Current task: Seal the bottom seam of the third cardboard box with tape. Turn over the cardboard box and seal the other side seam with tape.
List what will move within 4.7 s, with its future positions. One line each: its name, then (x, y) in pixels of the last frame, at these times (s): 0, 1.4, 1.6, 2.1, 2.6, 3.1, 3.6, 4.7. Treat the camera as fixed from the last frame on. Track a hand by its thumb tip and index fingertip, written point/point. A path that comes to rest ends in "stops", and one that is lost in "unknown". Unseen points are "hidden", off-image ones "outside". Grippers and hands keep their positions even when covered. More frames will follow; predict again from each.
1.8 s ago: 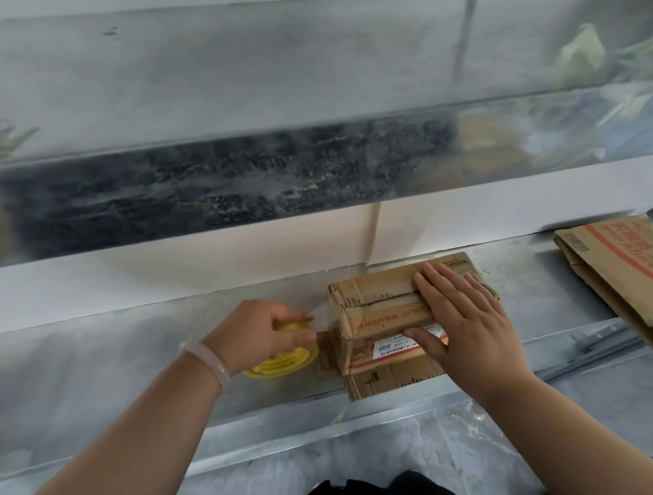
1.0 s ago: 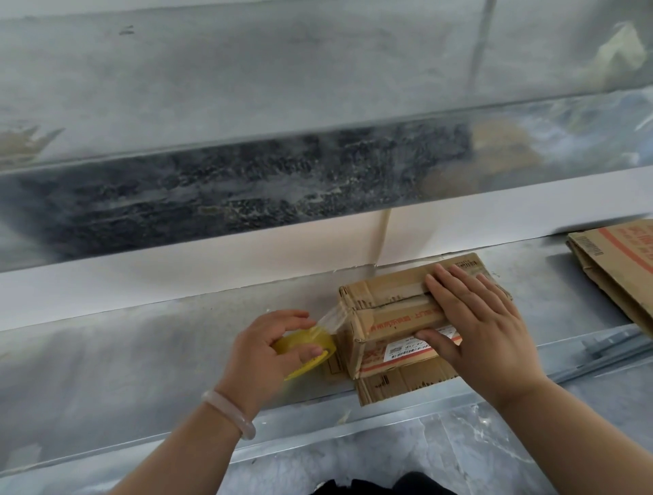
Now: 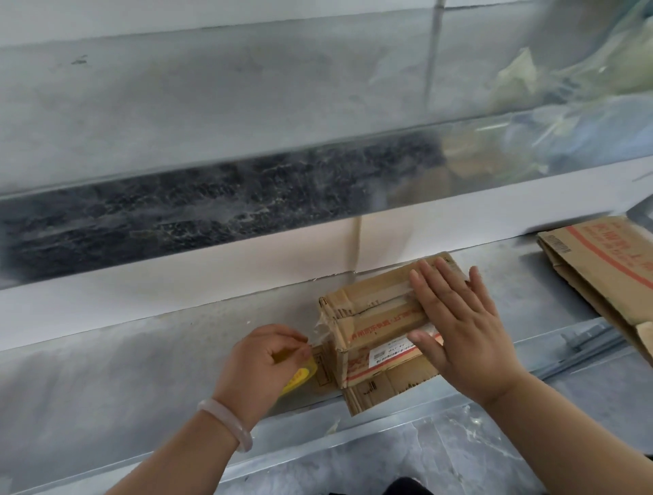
yellow tape roll: (294, 371) (295, 366) (295, 361) (297, 366) (286, 328) (268, 353) (271, 358) (271, 358)
green utility knife: hidden (309, 354) (308, 356) (308, 356) (334, 353) (522, 297) (554, 302) (554, 302)
left hand: (310, 353)/(314, 353) (306, 346)/(307, 347) (307, 345)/(307, 348) (306, 348)/(308, 351) (285, 333)/(285, 337) (297, 379)/(300, 380) (320, 295)/(293, 277) (334, 346)/(333, 331)
right hand: (411, 322)/(419, 271) (352, 391)/(323, 348) (367, 400)/(322, 333) (360, 394)/(317, 336) (358, 377)/(332, 332) (522, 321)/(525, 304) (487, 270)/(475, 247) (464, 266)/(443, 254)

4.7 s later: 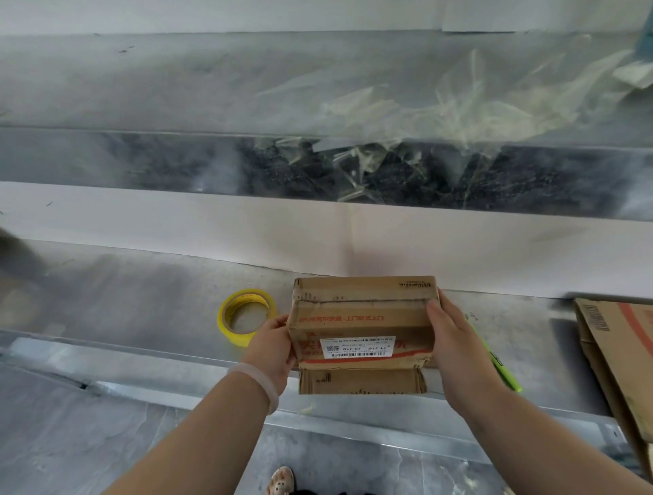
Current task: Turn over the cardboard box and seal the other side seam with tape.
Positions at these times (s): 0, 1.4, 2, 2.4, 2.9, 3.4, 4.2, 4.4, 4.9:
small brown cardboard box with white label: (363, 329) (372, 334) (366, 332) (366, 321) (358, 293) (331, 285) (307, 294) stops
yellow tape roll: (247, 316) (247, 316) (247, 316) (247, 316) (247, 316) (247, 316) (249, 316) (243, 319) (203, 308)
left hand: (296, 327)/(303, 315) (357, 289)/(324, 252) (316, 292)/(285, 265) (296, 300)/(296, 271) (314, 370)/(321, 350) (303, 360)/(291, 295) (234, 359)/(244, 340) (226, 336)/(245, 325) (176, 311)/(203, 283)
right hand: (432, 296)/(420, 279) (385, 294)/(428, 253) (427, 296)/(443, 268) (424, 319)/(453, 273) (361, 358)/(347, 289) (335, 354)/(317, 304) (294, 348)/(313, 286) (270, 350)/(292, 295) (216, 295)/(223, 293)

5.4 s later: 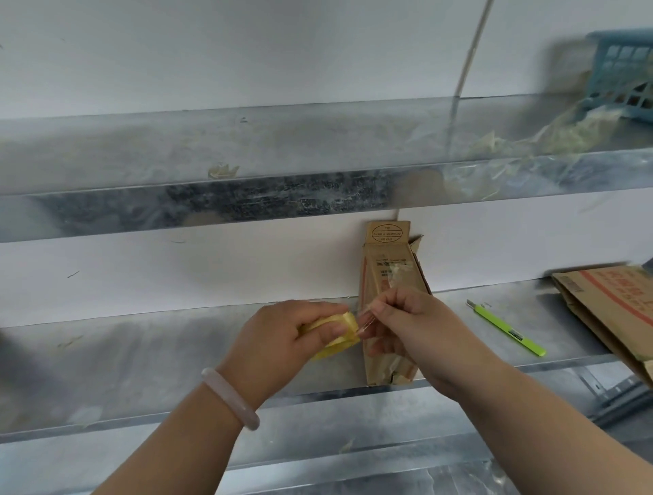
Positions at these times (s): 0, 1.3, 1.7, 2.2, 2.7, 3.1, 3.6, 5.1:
yellow tape roll: (333, 335) (341, 320) (343, 316) (351, 321) (356, 319) (345, 320) (344, 327) (336, 347)
left hand: (346, 323)/(357, 302) (376, 323)/(368, 306) (372, 322)/(372, 291) (377, 326)/(376, 283) (381, 327)/(385, 288) (374, 325)/(375, 287) (366, 326)/(366, 291) (355, 337)/(356, 325)
right hand: (372, 305)/(364, 316) (463, 312)/(457, 319) (454, 313)/(449, 319) (429, 314)/(419, 319) (429, 308)/(416, 297) (412, 327)/(407, 304) (379, 320)/(370, 301) (386, 318)/(379, 298)

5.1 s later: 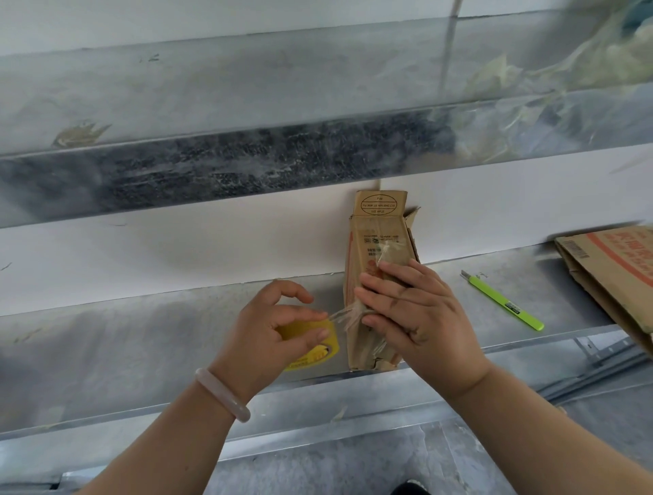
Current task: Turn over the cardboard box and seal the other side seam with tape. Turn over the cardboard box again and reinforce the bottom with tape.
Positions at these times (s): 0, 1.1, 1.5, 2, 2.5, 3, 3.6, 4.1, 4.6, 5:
yellow tape roll: (308, 342) (316, 350) (309, 354) (311, 349) (312, 345) (302, 327) (282, 325) (271, 323) (270, 329) (270, 329)
green utility knife: (503, 301) (492, 301) (489, 289) (342, 335) (337, 325) (329, 316) (387, 362) (454, 305) (455, 317) (455, 317)
left hand: (328, 332)/(330, 316) (328, 328)/(330, 329) (328, 336)/(327, 328) (323, 320)/(325, 323) (322, 317)/(324, 323) (319, 320)/(318, 329) (274, 298)/(271, 305) (304, 345)/(303, 349) (353, 297)/(343, 263) (352, 302)/(343, 261)
right hand: (366, 308)/(357, 284) (504, 318)/(510, 313) (501, 317)/(486, 299) (381, 382)/(353, 314) (374, 379)/(344, 308) (369, 369)/(334, 300) (400, 389)/(384, 344) (473, 330)/(464, 311) (404, 305)/(409, 269) (414, 301)/(409, 268)

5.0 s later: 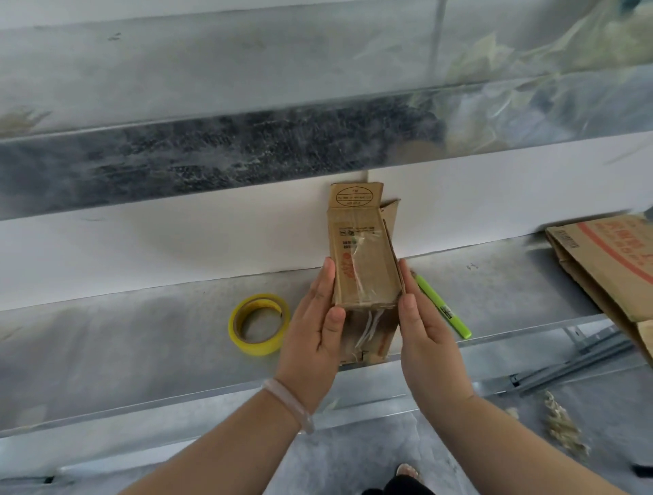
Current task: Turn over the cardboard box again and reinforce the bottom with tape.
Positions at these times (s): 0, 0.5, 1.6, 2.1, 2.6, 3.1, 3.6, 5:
small brown cardboard box with white label: (364, 274) (368, 275) (367, 277) (377, 297) (369, 280) (340, 277) stops
yellow tape roll: (259, 324) (259, 324) (259, 324) (259, 324) (259, 324) (259, 322) (259, 300) (249, 301)
left hand: (337, 299)/(328, 256) (334, 296)/(334, 259) (365, 346)/(352, 287) (356, 291)/(364, 256) (322, 367)/(332, 332) (269, 369)/(273, 343) (235, 311)/(254, 281) (258, 313)/(273, 271)
right hand: (401, 296)/(396, 262) (403, 298)/(401, 260) (395, 319)/(415, 277) (398, 379)/(419, 342) (405, 329)/(413, 267) (341, 338)/(331, 277) (276, 301)/(278, 248) (297, 283)/(290, 295)

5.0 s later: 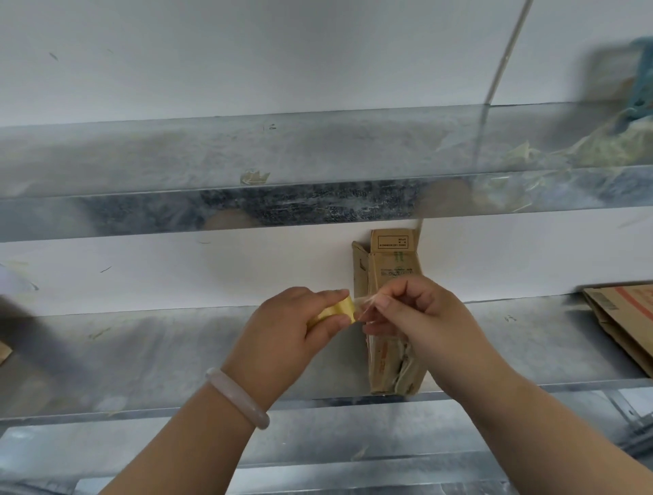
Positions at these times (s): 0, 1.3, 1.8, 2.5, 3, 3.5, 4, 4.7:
yellow tape roll: (335, 310) (334, 338) (358, 330) (367, 333) (364, 333) (360, 327) (366, 328) (356, 330)
left hand: (349, 315)/(352, 290) (345, 343)/(354, 302) (381, 343)/(382, 308) (380, 337)/(382, 301) (379, 338)/(380, 300) (381, 341)/(381, 299) (386, 328)/(385, 309) (375, 338)/(374, 291)
right hand: (375, 299)/(370, 306) (436, 310)/(437, 318) (456, 331)/(455, 340) (438, 337)/(434, 345) (443, 324)/(420, 306) (414, 336)/(406, 301) (434, 340)/(447, 293) (410, 331)/(399, 309)

